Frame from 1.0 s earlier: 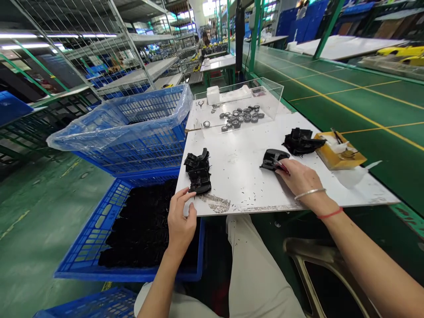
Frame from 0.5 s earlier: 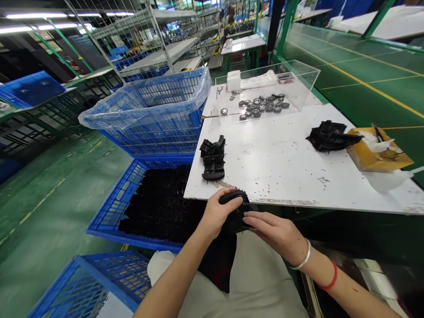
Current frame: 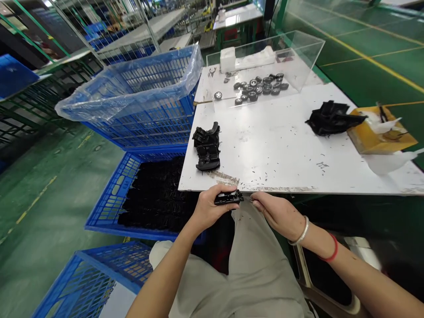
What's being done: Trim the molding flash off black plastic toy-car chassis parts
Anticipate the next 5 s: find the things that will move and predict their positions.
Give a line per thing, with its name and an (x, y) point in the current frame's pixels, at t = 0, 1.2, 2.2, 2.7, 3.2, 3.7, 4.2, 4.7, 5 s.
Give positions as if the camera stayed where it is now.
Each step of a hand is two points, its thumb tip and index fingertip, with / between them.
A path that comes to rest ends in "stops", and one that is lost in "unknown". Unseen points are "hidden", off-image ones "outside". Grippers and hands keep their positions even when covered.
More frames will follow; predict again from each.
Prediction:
black plastic toy-car chassis: (229, 198) (230, 197) (228, 198) (227, 197) (235, 212) (224, 200) (221, 196) stops
red-handled trimming knife: (252, 200) hidden hidden hidden (261, 201) (252, 199) hidden hidden hidden
left hand: (239, 206)/(235, 190) (238, 205)/(235, 190) (237, 208)/(235, 191) (237, 206)/(233, 189) (237, 225)/(239, 196) (234, 210)/(230, 194) (229, 205)/(226, 191) stops
right hand: (254, 202)/(251, 204) (242, 201)/(250, 203) (253, 202)/(258, 210) (249, 201)/(251, 210) (243, 200)/(241, 196) (251, 202)/(253, 210) (250, 201)/(247, 205) (253, 200)/(246, 204) (255, 201)/(247, 205)

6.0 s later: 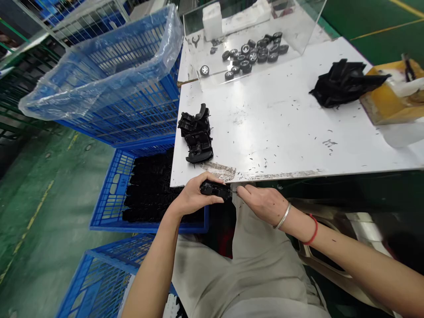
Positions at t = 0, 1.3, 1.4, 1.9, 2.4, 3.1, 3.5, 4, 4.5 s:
black plastic toy-car chassis: (216, 190) (217, 191) (217, 190) (215, 190) (209, 194) (194, 152) (194, 148) (200, 151) (215, 168)
red-handled trimming knife: hidden hidden hidden hidden (259, 188) (258, 128) (185, 66) hidden hidden
stack of black chassis parts: (196, 134) (196, 134) (196, 134) (196, 134) (196, 134) (196, 134) (196, 134) (204, 133) (224, 139)
left hand: (224, 200)/(220, 183) (224, 201)/(221, 185) (223, 201)/(221, 184) (224, 200)/(220, 184) (213, 199)/(208, 180) (205, 168)/(187, 140) (190, 129)/(187, 137) (202, 143)/(196, 142) (219, 153)/(208, 148)
right hand: (250, 192)/(244, 197) (235, 194)/(238, 198) (236, 193)/(241, 198) (233, 195)/(239, 200) (250, 190)/(255, 196) (244, 134)/(259, 144) (189, 88)/(193, 84) (196, 123)/(197, 114) (211, 129)/(218, 125)

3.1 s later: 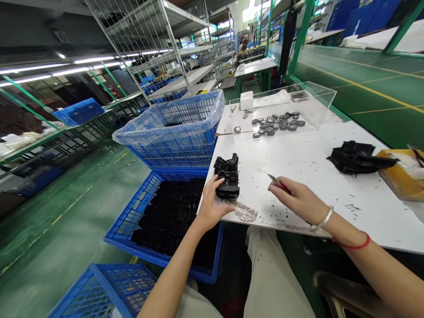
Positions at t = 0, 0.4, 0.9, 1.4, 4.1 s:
black plastic toy-car chassis: (227, 190) (226, 187) (230, 190) (241, 207) hidden
red-handled trimming knife: (280, 184) (230, 133) hidden hidden hidden
stack of black chassis parts: (227, 170) (227, 170) (232, 175) (249, 183) hidden
left hand: (234, 205)/(223, 180) (227, 173)/(222, 177) (232, 184)/(227, 182) (247, 195)/(236, 188) (164, 207)/(165, 205)
right hand: (269, 186)/(280, 195) (230, 145)/(232, 143) (229, 168)/(230, 161) (242, 175)/(247, 173) unknown

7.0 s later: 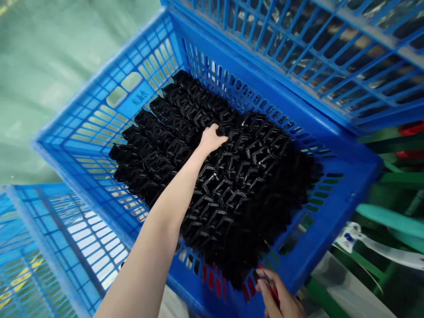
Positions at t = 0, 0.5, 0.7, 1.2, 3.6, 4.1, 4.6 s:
red-handled trimming knife: hidden (273, 281) (272, 282) (274, 281) hidden hidden outside
bunch of black chassis parts: hidden hidden hidden hidden (115, 277) (116, 282) outside
left hand: (225, 136)/(218, 128) (218, 145)/(211, 129) (216, 147)/(209, 134) (223, 150)/(212, 142) (123, 275)/(113, 266) (124, 278)/(114, 274) outside

